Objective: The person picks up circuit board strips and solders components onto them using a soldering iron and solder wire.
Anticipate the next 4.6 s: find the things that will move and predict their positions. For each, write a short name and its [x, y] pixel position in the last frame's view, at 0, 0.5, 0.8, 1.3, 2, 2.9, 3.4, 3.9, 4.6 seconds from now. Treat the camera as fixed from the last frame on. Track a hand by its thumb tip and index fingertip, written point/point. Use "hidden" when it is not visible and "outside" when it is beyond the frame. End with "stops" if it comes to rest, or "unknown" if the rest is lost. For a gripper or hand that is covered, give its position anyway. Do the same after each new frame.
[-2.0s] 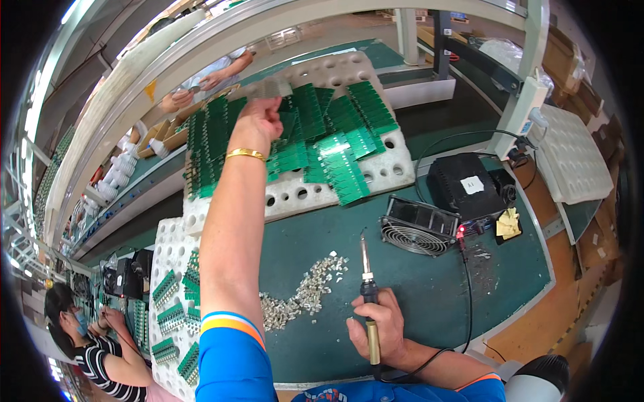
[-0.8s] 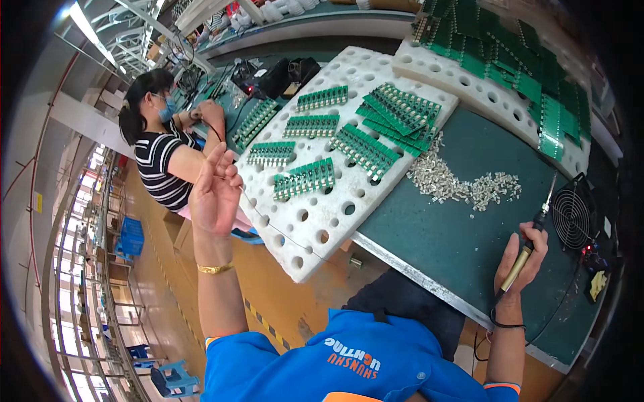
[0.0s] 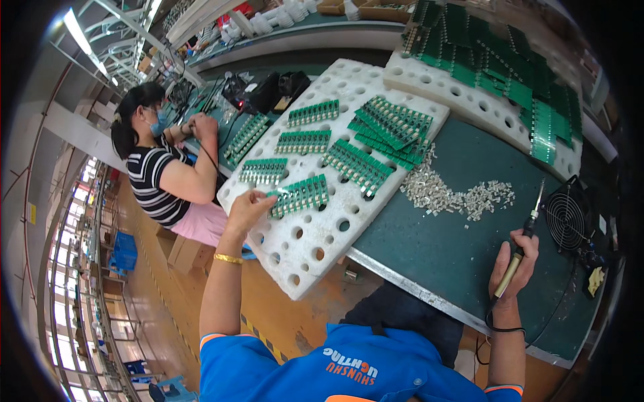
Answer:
soldering iron with gold and black handle: [524, 241] [523, 242] [524, 241] [523, 240] [532, 282] [511, 282] [507, 280] stops
green circuit board strip: [299, 196] [296, 196] [293, 197] [294, 188] [478, 254] [479, 269] stops
thin silver solder wire: hidden hidden hidden [256, 243] [428, 302] [456, 325] [463, 324] [455, 319] [442, 310]
left hand: [273, 197]/[266, 198] [271, 196]/[264, 201] [262, 192]/[256, 197] [256, 186]/[253, 188] [439, 277]/[451, 268] [454, 309]/[470, 303] [458, 311]/[471, 304] [458, 311]/[472, 304] [447, 296]/[465, 285]
right hand: [507, 243]/[518, 235] [505, 243]/[518, 237] [505, 243]/[518, 236] [505, 242]/[517, 235] [505, 285]/[524, 278] [486, 282]/[508, 272] stops

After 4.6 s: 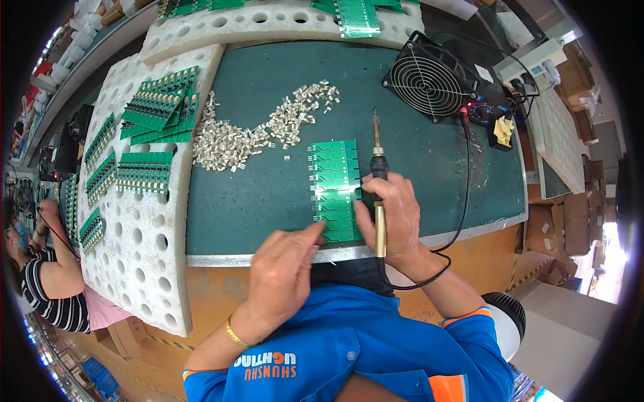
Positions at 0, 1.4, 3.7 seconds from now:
soldering iron with gold and black handle: [379, 189] [391, 182] [371, 194]
thin silver solder wire: [315, 266] [281, 169] [287, 164]
left hand: [313, 247]/[324, 225] [271, 183]/[267, 179] [276, 176]/[275, 168]
right hand: [360, 203]/[367, 184] [380, 200]/[385, 164] [350, 182]/[355, 178]

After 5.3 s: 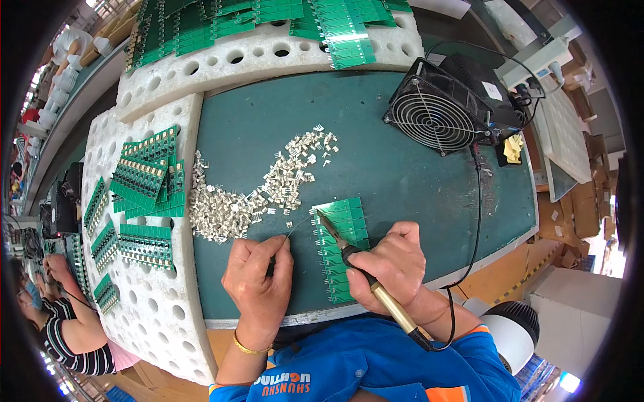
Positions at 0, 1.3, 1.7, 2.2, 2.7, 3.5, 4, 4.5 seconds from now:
soldering iron with gold and black handle: [368, 273] [367, 277] [376, 277] [377, 277] [377, 276] [374, 282] stops
right hand: [349, 264]/[354, 259] [350, 271]/[354, 264] [360, 269]/[364, 263] [361, 264]/[365, 261] [359, 263]/[363, 259] [357, 274]/[362, 266] stops

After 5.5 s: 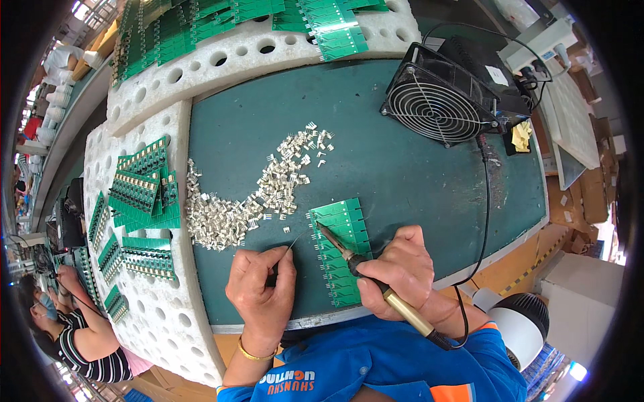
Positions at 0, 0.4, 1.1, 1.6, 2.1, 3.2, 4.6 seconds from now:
soldering iron with gold and black handle: [376, 282] [380, 281] [384, 288] [383, 289] [383, 289] [379, 291] [380, 298]
thin silver solder wire: [292, 245] [291, 245] [297, 248] [300, 249] [300, 249] [306, 250] [309, 251]
left hand: [287, 254]/[284, 249] [286, 255]/[283, 249] [290, 257]/[287, 255] [292, 258]/[291, 259] [293, 257]/[291, 257] [300, 259]/[299, 258] [304, 259]/[303, 258]
right hand: [357, 275]/[363, 267] [363, 275]/[368, 269] [368, 279]/[373, 274] [366, 278]/[370, 275] [363, 277]/[368, 275] [362, 283]/[367, 276] [363, 290]/[367, 285]

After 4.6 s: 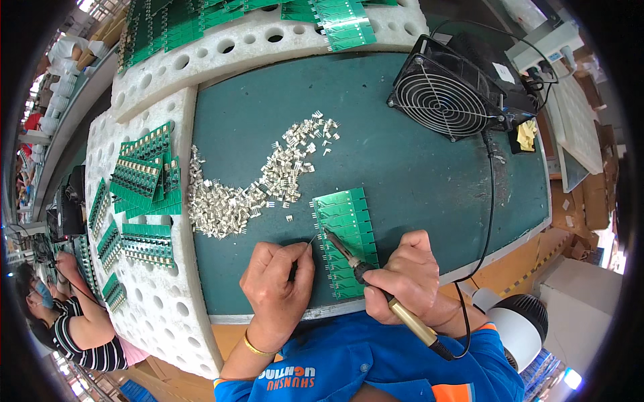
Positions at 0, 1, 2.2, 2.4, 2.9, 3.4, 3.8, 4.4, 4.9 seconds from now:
soldering iron with gold and black handle: [382, 290] [383, 283] [397, 278] [397, 276] [393, 272] [394, 289] [390, 290] stops
thin silver solder wire: [311, 241] [308, 239] [293, 253] [294, 254] [291, 253] [307, 251] [311, 249] stops
left hand: [306, 249]/[305, 248] [302, 247]/[300, 247] [289, 259]/[283, 264] [290, 260]/[283, 264] [284, 260]/[280, 267] [301, 258]/[300, 263] [305, 257]/[304, 259] stops
right hand: [365, 282]/[370, 276] [365, 273]/[369, 267] [383, 277]/[386, 267] [382, 278]/[387, 267] [374, 284]/[383, 260] [378, 284]/[385, 277] [373, 280]/[379, 275] stops

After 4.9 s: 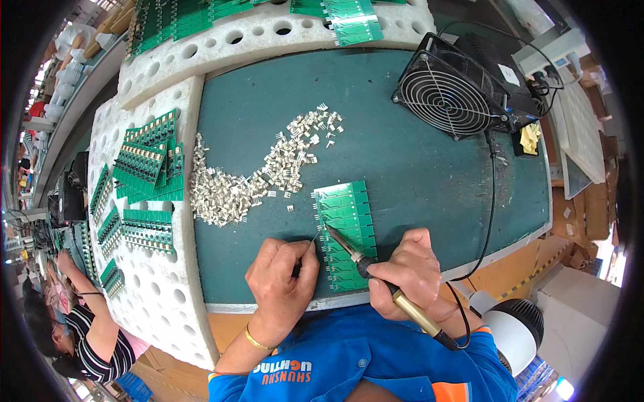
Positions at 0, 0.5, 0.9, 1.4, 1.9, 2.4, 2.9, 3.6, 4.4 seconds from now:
soldering iron with gold and black handle: [384, 285] [385, 286] [385, 289] [381, 293] [385, 292] [383, 288] [384, 288] [464, 275] [543, 222]
left hand: [308, 247]/[307, 249] [309, 249]/[309, 250] [311, 250]/[309, 252] [311, 249]/[309, 250] [310, 249]/[309, 252] [307, 251]/[303, 255] [306, 250]/[302, 254] [297, 247]/[293, 255] [305, 245]/[298, 253]
right hand: [368, 274]/[373, 268] [368, 278]/[373, 271] [367, 283]/[374, 276] [364, 289]/[370, 279] [371, 287]/[373, 280] [367, 285]/[371, 276] [368, 283]/[373, 275] [466, 279]/[465, 268] [546, 217]/[545, 198]

